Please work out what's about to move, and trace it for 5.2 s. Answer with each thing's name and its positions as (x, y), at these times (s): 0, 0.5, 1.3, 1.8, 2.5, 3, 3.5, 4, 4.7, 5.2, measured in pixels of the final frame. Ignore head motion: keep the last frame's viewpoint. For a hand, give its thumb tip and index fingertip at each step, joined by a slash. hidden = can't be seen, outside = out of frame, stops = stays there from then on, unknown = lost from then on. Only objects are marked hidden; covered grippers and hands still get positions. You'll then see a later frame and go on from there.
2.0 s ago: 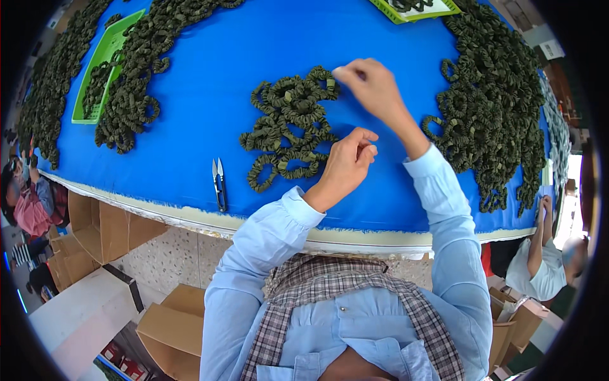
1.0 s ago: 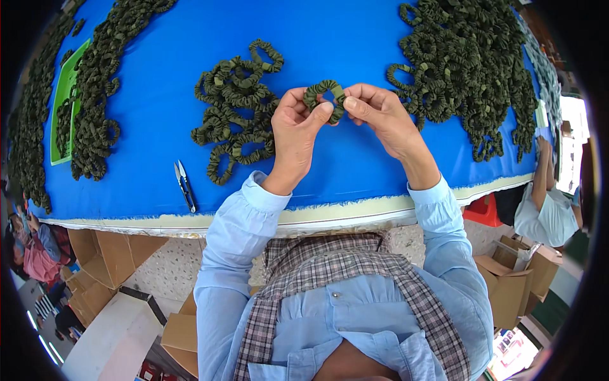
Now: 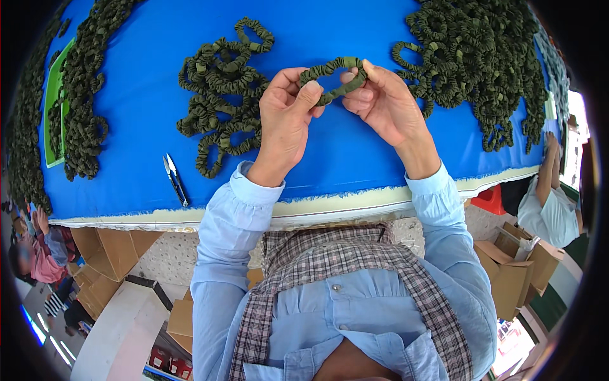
dark green scrunchie: (332, 81) (332, 83) (340, 96) (333, 104) (344, 107) (330, 104) (331, 102) (330, 106) (338, 103) (344, 105)
left hand: (316, 81)/(314, 74) (308, 77)/(305, 69) (335, 90)/(332, 71) (330, 90)/(323, 88) (315, 89)/(311, 89) (329, 96)/(325, 102) (315, 85)/(317, 100) (309, 81)/(313, 97) (305, 79)/(307, 96) (330, 91)/(330, 93)
right hand: (369, 59)/(354, 74) (367, 66)/(363, 83) (350, 82)/(343, 97) (341, 90)/(332, 75) (333, 106)/(331, 89) (363, 84)/(348, 70) (338, 102)/(340, 91) (358, 89)/(350, 74) (342, 102)/(344, 95) (338, 104)/(339, 83)

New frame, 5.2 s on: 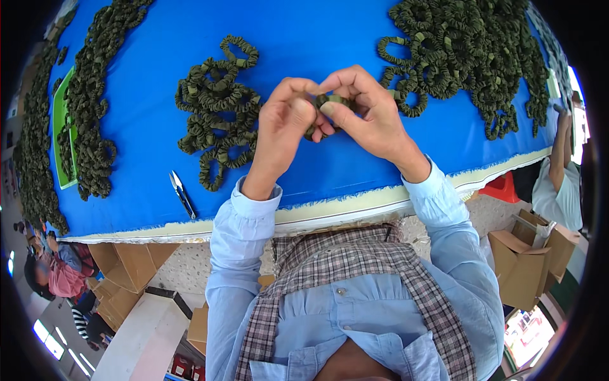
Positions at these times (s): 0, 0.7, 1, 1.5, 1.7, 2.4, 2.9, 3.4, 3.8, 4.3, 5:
dark green scrunchie: (330, 110) (327, 114) (323, 113) (317, 108) (325, 108) (325, 108) (322, 107) (326, 110) (322, 109) (321, 106) (471, 100)
left hand: (313, 98)/(316, 99) (300, 94)/(294, 101) (302, 90)/(308, 95) (282, 85)/(292, 95) (291, 90)/(300, 102) (291, 91)/(299, 101) (297, 98)/(300, 110) (299, 99)/(302, 113) (297, 99)/(301, 111) (301, 90)/(308, 99) (281, 83)/(282, 74)
right hand: (325, 109)/(323, 89) (331, 111)/(335, 104) (327, 104)/(332, 93) (339, 103)/(332, 80) (323, 109)/(319, 89) (327, 106)/(329, 94) (327, 115)/(323, 86) (327, 111)/(332, 105) (331, 112)/(337, 105) (333, 100)/(327, 76) (479, 84)/(477, 73)

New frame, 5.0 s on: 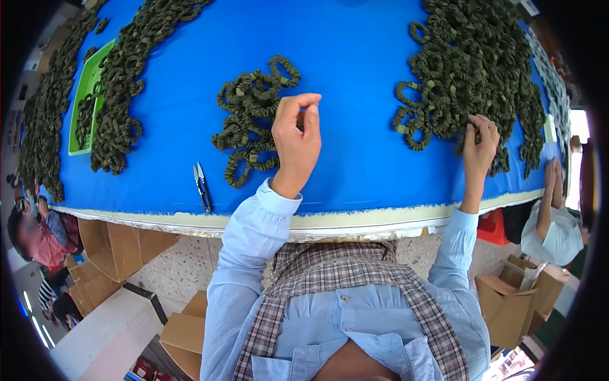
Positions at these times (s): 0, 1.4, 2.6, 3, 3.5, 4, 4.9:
dark green scrunchie: (466, 139) (452, 141) (452, 141) (452, 141) (452, 141) hidden hidden
dark green scrunchie: (284, 71) (348, 121) (352, 133) (353, 138) (356, 135) (449, 150) (452, 148)
left hand: (315, 105)/(316, 99) (328, 112)/(335, 106) (348, 138)/(345, 130) (348, 139)/(353, 124) (351, 138)/(347, 129) (278, 101)/(282, 89) (341, 125)/(341, 115)
right hand: (474, 125)/(473, 116) (367, 112)/(356, 111) (387, 124)/(381, 107) (360, 137)/(359, 139) (371, 123)/(370, 129) (456, 143)/(456, 143) (362, 106)/(359, 96)

